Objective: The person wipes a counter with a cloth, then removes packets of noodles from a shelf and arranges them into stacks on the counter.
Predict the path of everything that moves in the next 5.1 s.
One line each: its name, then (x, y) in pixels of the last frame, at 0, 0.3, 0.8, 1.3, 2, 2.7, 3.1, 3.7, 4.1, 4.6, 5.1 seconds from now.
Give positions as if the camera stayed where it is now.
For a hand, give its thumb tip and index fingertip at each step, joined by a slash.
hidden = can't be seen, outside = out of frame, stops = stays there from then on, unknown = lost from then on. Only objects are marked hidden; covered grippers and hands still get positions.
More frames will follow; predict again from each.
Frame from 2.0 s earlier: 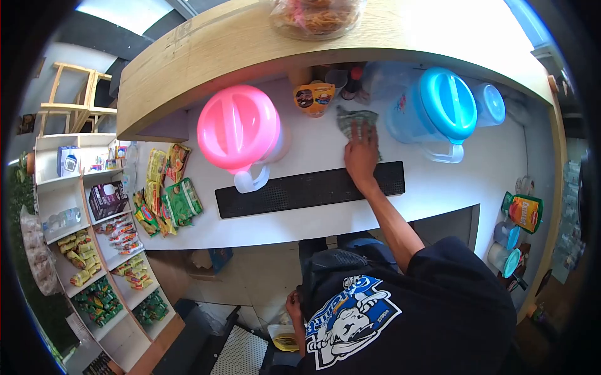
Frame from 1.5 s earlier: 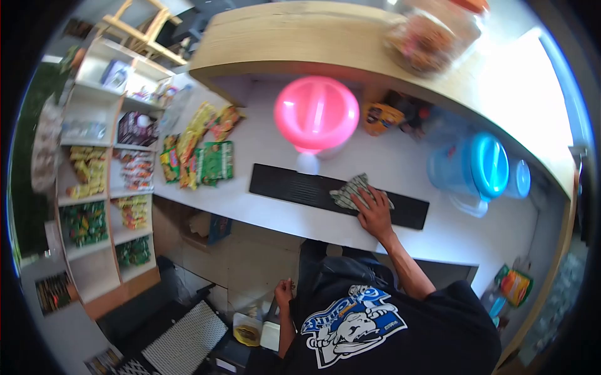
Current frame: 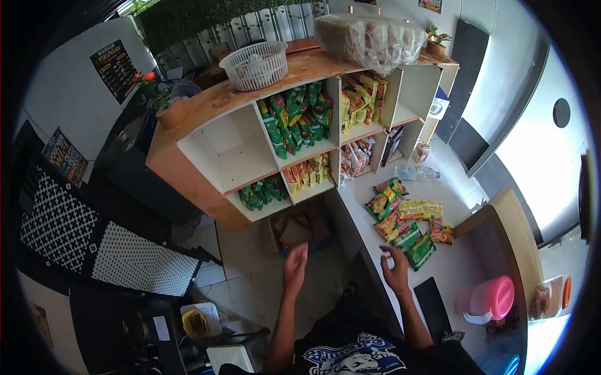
bunch of green noodle packets: (305, 101) (305, 101) (306, 103) (300, 108) (313, 110) (349, 156) (424, 239) (448, 258) stops
left hand: (306, 252)/(306, 245) (306, 148)/(297, 132) (299, 111)/(288, 93) (309, 110)/(289, 95) (290, 120)/(292, 116) (342, 161)/(331, 144) (422, 240)/(422, 226) (450, 254)/(451, 246) (449, 253)/(445, 241) (338, 220)/(341, 221) (309, 121)/(302, 103)
right hand: (383, 257)/(382, 247) (341, 163)/(343, 140) (307, 101)/(320, 91) (295, 96)/(314, 87) (302, 117)/(328, 112) (351, 170)/(374, 161) (425, 250)/(430, 252) (448, 266)/(452, 266) (446, 263)/(451, 266) (437, 257)/(442, 256) (341, 152)/(345, 132)

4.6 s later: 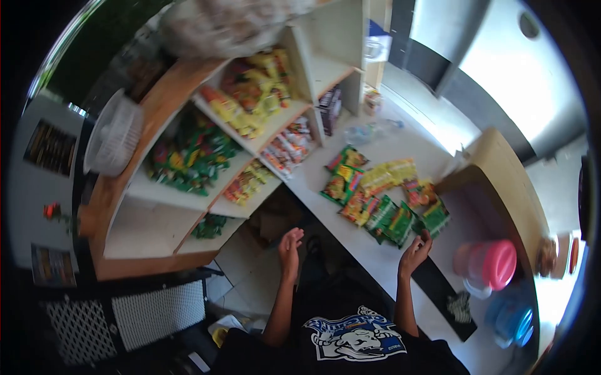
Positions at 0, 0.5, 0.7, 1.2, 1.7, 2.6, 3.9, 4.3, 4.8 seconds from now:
bunch of green noodle packets: hidden (192, 143) (195, 138) (190, 142) (193, 140) (357, 219) (449, 237) stops
green noodle packet: (401, 224) (401, 224) (401, 224) (401, 224) (401, 224) (401, 224) (405, 229) (405, 237) (401, 233)
left hand: (291, 233)/(297, 228) (195, 165)/(177, 149) (196, 145)/(178, 128) (188, 139)/(176, 133) (190, 151)/(181, 137) (334, 239)/(329, 212) (403, 236)/(408, 217) (399, 242)/(406, 224) (331, 227)/(333, 216)
right hand: (419, 236)/(425, 231) (249, 183)/(241, 158) (215, 166)/(213, 134) (204, 153)/(202, 124) (203, 149)/(213, 122) (355, 238)/(367, 226) (447, 246)/(449, 245) (450, 245)/(451, 244) (422, 251)/(426, 246)

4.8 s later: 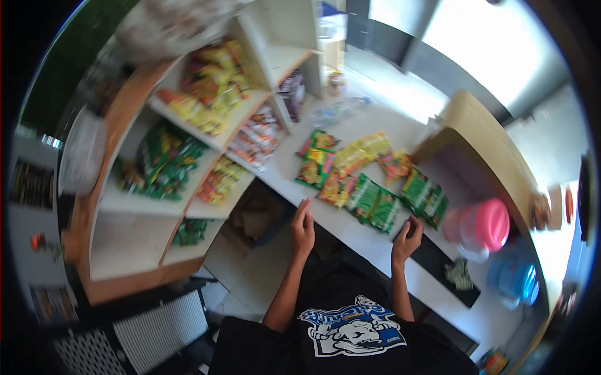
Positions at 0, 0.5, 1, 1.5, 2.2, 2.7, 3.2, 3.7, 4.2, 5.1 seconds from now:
bunch of green noodle packets: hidden (142, 175) (138, 171) (138, 170) (258, 197) (396, 233) (406, 228) (404, 226) (396, 224) (396, 224)
left hand: (309, 212)/(310, 201) (165, 205)/(141, 205) (145, 179)/(125, 181) (141, 179)/(128, 171) (250, 224)/(230, 202) (388, 245)/(387, 219) (400, 234)/(400, 215) (392, 236)/(392, 217) (380, 238)/(381, 223) (181, 219)/(165, 210)
right hand: (409, 222)/(412, 217) (207, 188)/(202, 173) (146, 158)/(156, 144) (144, 163)/(156, 146) (264, 219)/(287, 183) (395, 246)/(407, 235) (402, 240)/(410, 233) (401, 238)/(413, 230) (403, 236)/(411, 228) (233, 212)/(225, 200)

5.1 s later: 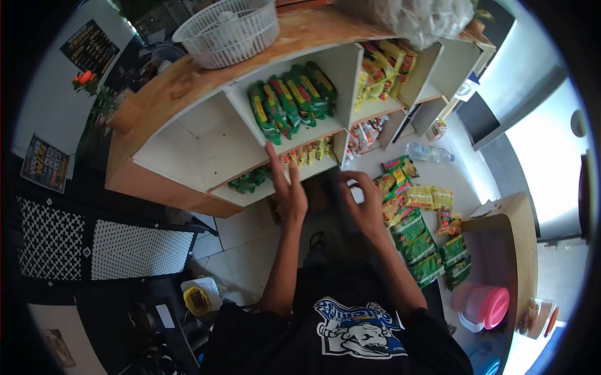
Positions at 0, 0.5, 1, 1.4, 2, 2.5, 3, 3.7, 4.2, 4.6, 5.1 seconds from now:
bunch of green noodle packets: (267, 112) (267, 104) (269, 117) (284, 131) (290, 141) (379, 199) (441, 283) (436, 288) stops
left hand: (291, 162)/(271, 143) (280, 150)/(269, 137) (281, 170)/(273, 153) (280, 169)/(274, 153) (290, 172)/(278, 159) (368, 215)/(363, 198) (433, 285)/(440, 272) (422, 278)/(430, 261) (429, 279)/(436, 262) (384, 252)/(381, 250) (326, 208)/(332, 217)
right hand: (344, 186)/(345, 172) (272, 131)/(268, 118) (287, 131)/(281, 122) (299, 141)/(300, 131) (290, 161)/(306, 129) (385, 224)/(403, 206) (444, 291)/(448, 290) (437, 293)/(445, 297) (437, 293)/(444, 296) (442, 299)/(453, 298) (411, 236)/(415, 227)

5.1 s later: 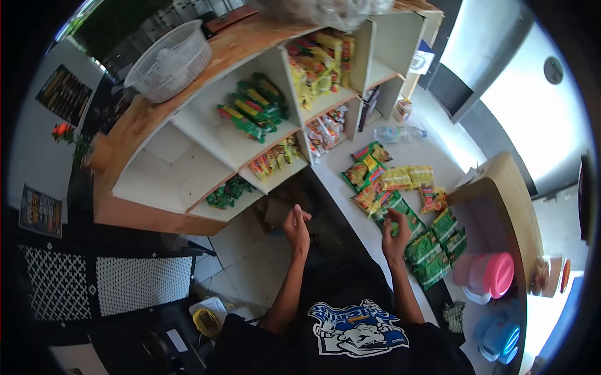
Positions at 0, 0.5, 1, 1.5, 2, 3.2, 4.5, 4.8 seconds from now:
bunch of green and yellow noodle packets: (245, 117) (245, 117) (241, 115) (256, 129) (340, 194) (451, 222) stops
left hand: (296, 208)/(305, 215) (251, 145)/(239, 136) (228, 132)/(234, 123) (234, 159)/(239, 145) (332, 206)/(318, 187) (450, 222)/(447, 207) (256, 131)/(257, 119) (252, 122)/(256, 111)
right hand: (388, 219)/(390, 209) (264, 140)/(272, 117) (234, 132)/(248, 103) (247, 147)/(269, 117) (349, 210)/(359, 196) (452, 231)/(455, 231) (279, 140)/(292, 108) (258, 122)/(284, 96)

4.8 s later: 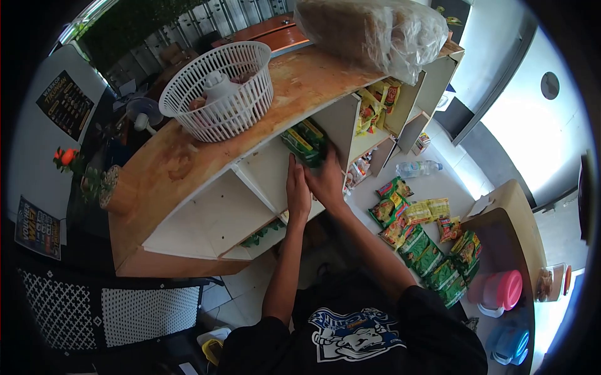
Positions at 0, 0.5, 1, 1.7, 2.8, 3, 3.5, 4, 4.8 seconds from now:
bunch of green noodle packets: (306, 142) (300, 147) (315, 168) (422, 261) (476, 266) stops
left hand: (298, 166)/(298, 152) (287, 161)/(288, 151) (308, 187)/(295, 174) (416, 273)/(417, 260) (472, 250)/(465, 234) (473, 250)/(465, 235) (465, 250)/(457, 241) (467, 253)/(459, 240) (418, 264)/(417, 262)
right hand: (303, 165)/(330, 138) (294, 159)/(315, 144) (319, 187)/(337, 166) (428, 263)/(429, 259) (485, 267)/(487, 266) stops

